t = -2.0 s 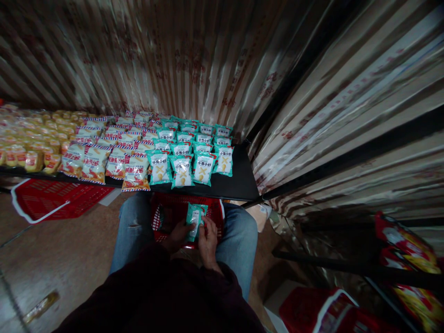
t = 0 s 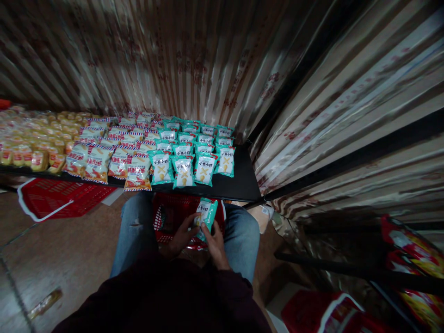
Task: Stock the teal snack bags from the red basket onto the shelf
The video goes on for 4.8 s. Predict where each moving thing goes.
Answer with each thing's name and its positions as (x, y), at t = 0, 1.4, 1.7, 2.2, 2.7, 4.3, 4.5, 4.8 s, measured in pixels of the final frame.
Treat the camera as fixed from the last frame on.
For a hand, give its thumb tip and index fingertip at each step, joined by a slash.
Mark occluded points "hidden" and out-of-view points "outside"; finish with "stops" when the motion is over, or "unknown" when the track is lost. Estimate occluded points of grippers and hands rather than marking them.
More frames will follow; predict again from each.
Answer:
teal snack bag: (205, 218) (223, 202) (227, 191) (233, 177) (231, 172) (226, 170) stops
left hand: (200, 228)/(200, 216) (218, 209)/(214, 198) (222, 199)/(217, 188) (227, 188)/(224, 175) (227, 187)/(225, 171) (221, 186)/(224, 170) (221, 186)/(225, 171) (225, 184)/(229, 169)
right hand: (204, 223)/(206, 216) (231, 201)/(225, 202) (236, 191)/(229, 194) (241, 177)/(234, 182) (239, 172)/(234, 175) (233, 164)/(230, 162) unknown

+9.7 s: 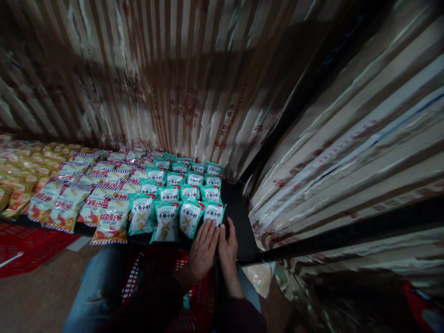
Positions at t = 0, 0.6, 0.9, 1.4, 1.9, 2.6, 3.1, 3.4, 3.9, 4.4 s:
left hand: (212, 242)/(220, 229) (187, 240)/(191, 224) (180, 238)/(182, 222) (173, 232)/(174, 218) (177, 236)/(178, 221) (124, 226)/(112, 213) (125, 220)/(116, 209) (129, 219)/(120, 207) stops
right hand: (223, 225)/(227, 218) (194, 228)/(195, 214) (192, 228)/(194, 213) (189, 229)/(194, 212) (191, 233)/(195, 216) (197, 233)/(201, 219) (196, 232)/(200, 218) (193, 231)/(199, 217) (173, 242)/(174, 226) (164, 234)/(161, 218)

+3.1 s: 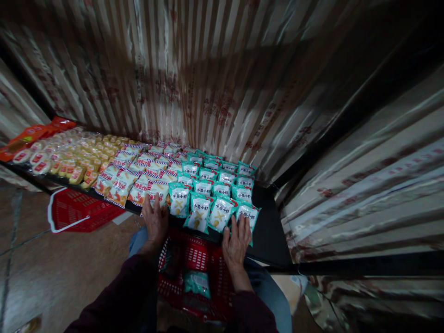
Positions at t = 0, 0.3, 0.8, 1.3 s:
right hand: (227, 228)/(233, 216) (224, 227)/(232, 215) (206, 233)/(208, 219) (197, 224)/(196, 209)

